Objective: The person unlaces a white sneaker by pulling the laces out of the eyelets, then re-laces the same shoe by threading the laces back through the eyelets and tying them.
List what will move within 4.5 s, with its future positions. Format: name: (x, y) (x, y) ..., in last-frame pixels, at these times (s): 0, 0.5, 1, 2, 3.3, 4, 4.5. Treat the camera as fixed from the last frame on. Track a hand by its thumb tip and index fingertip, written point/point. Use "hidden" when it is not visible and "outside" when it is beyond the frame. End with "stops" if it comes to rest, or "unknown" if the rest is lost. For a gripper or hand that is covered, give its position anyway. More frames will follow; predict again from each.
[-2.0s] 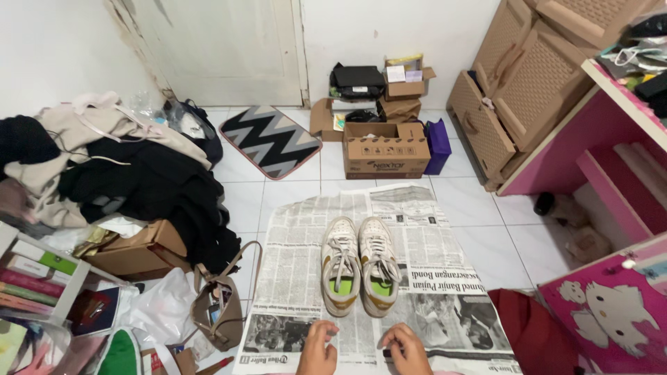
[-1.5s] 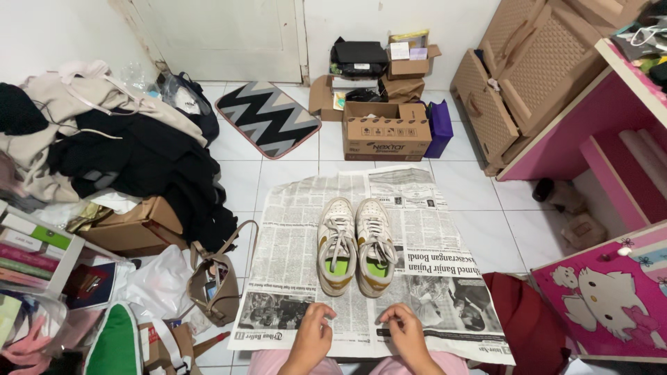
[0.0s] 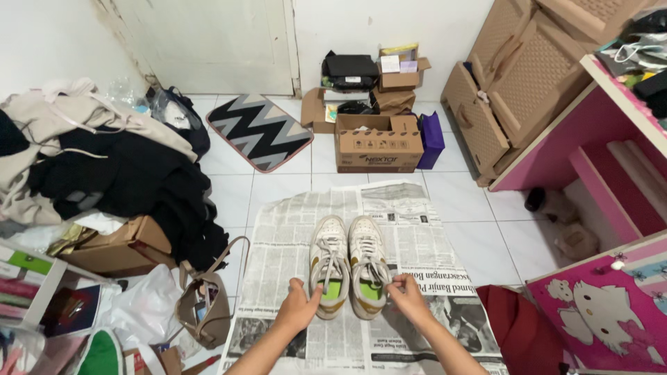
white sneaker with gold swoosh: (329, 267) (330, 268) (333, 255) (333, 260) (339, 260) (346, 251) (345, 248)
white sneaker with gold swoosh: (368, 267) (367, 267) (374, 256) (371, 251) (409, 244) (418, 237) (411, 236)
white shoelace: (330, 258) (330, 258) (330, 258) (330, 258) (330, 258) (330, 258) (347, 242)
left hand: (321, 285)/(299, 280) (321, 282)/(313, 283) (323, 275)/(314, 272) (323, 281)/(312, 280) (332, 274)/(321, 264) (341, 271)/(325, 261) (344, 259)/(338, 243)
right hand: (389, 287)/(395, 280) (381, 282)/(387, 270) (389, 279)/(397, 266) (388, 270)/(394, 254) (429, 260)/(435, 252) (439, 257)/(441, 246) (354, 255)/(360, 249)

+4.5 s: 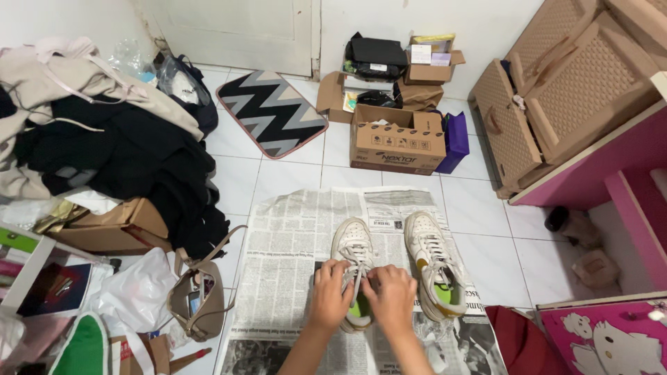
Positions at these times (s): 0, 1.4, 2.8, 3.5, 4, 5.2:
left hand: (351, 282)/(347, 263) (353, 277)/(349, 271) (230, 291)/(213, 291) (349, 280)/(342, 274) (346, 278)/(340, 273) (345, 280)/(339, 279)
right hand: (363, 281)/(371, 274) outside (482, 288)/(468, 290) (353, 278)/(355, 271) (370, 279)/(373, 274) (387, 302)/(392, 299)

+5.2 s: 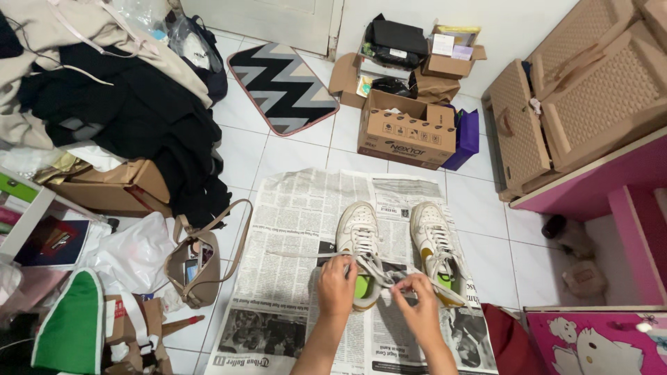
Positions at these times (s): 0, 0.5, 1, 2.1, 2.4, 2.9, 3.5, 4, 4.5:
left hand: (354, 263)/(348, 262) (352, 265)/(346, 262) (353, 264)/(346, 264) (352, 267)/(345, 264) (351, 265)/(344, 262) (354, 267)/(347, 263) (356, 307)/(359, 290) (281, 253)/(293, 274) (374, 266)/(377, 260)
right hand: (394, 288)/(399, 286) (356, 263)/(360, 259) (375, 284)/(380, 280) (359, 266)/(361, 263) (371, 292)/(377, 290) (409, 323)/(410, 319) (285, 324)/(288, 311) (382, 285)/(379, 282) (387, 266)/(391, 264)

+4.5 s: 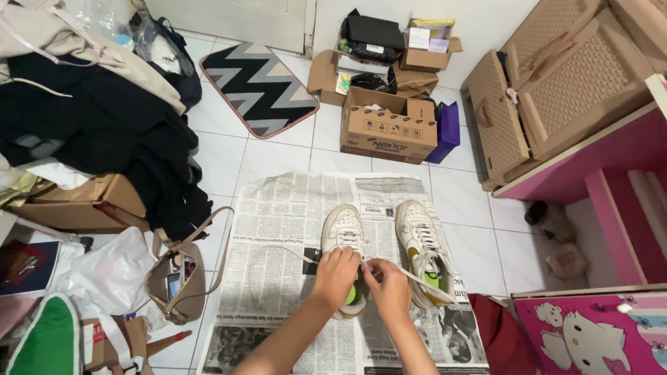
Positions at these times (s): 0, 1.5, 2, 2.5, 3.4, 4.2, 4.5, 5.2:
white sneaker with gold swoosh: (344, 255) (340, 261) (338, 261) (340, 262) (343, 267) (336, 291) (335, 313) (346, 272)
white shoelace: (353, 253) (346, 259) (342, 255) (341, 258) (335, 265) (338, 285) (337, 308) (349, 263)
left hand: (352, 268)/(356, 262) (344, 281)/(342, 271) (331, 263)/(334, 261) (323, 278)/(324, 254) (292, 275)/(289, 273) (326, 311)/(318, 293) unknown
right hand: (365, 268)/(370, 265) (359, 270)/(364, 273) (357, 269)/(361, 272) (356, 268)/(360, 271) (356, 273)/(365, 273) (346, 311)/(341, 296) (335, 339)/(340, 328) (395, 332)/(399, 332)

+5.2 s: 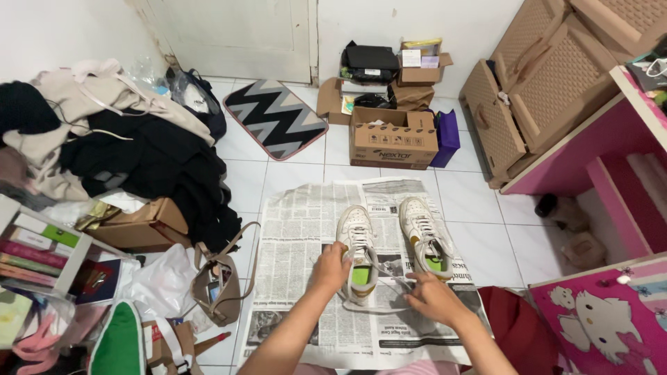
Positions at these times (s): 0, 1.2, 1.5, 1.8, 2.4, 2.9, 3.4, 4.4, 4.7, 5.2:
white sneaker with gold swoosh: (357, 253) (353, 246) (351, 248) (351, 247) (356, 243) (350, 240) stops
white shoelace: (360, 245) (354, 232) (354, 235) (355, 235) (361, 242) (357, 241) (356, 236) (362, 238) (362, 241) (362, 233)
left hand: (349, 259)/(342, 250) (350, 258)/(349, 253) (350, 260)/(350, 252) (348, 257)/(346, 252) (363, 261)/(359, 252) (370, 257)/(360, 252) stops
right hand: (405, 300)/(410, 302) (357, 243)/(361, 240) (355, 245)/(361, 242) (356, 242)/(361, 240) (369, 247)/(368, 248) (364, 248)/(365, 251) (356, 236)/(364, 245) (378, 248)/(378, 248) (368, 249)/(368, 251) (394, 220)/(397, 221)

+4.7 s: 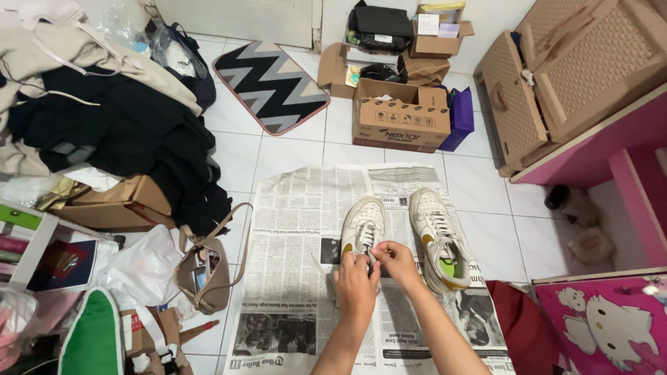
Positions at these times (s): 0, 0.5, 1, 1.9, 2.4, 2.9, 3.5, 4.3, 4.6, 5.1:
white sneaker with gold swoosh: (362, 242) (362, 242) (360, 246) (361, 249) (356, 249) (361, 248) (362, 243) (404, 228) (384, 224) (382, 225)
white shoelace: (368, 240) (370, 233) (371, 238) (369, 238) (364, 239) (372, 239) (369, 243) (422, 254) (412, 247) (393, 242)
left hand: (378, 264)/(367, 262) (377, 264)/(368, 264) (383, 282)/(374, 277) (398, 294)/(373, 286) (367, 269)/(367, 267) (367, 265)/(368, 255) (345, 273)/(364, 262) (358, 267)/(381, 238) (346, 263)/(365, 233) (373, 283)/(370, 244)
right hand: (375, 250)/(375, 251) (407, 222)/(410, 222) (378, 245)/(378, 250) (386, 242)/(382, 244) (371, 248)/(372, 253) (386, 250)/(383, 251) (397, 253)/(392, 257) (499, 261)/(490, 256) (554, 243)/(549, 239) (451, 276)/(455, 267)

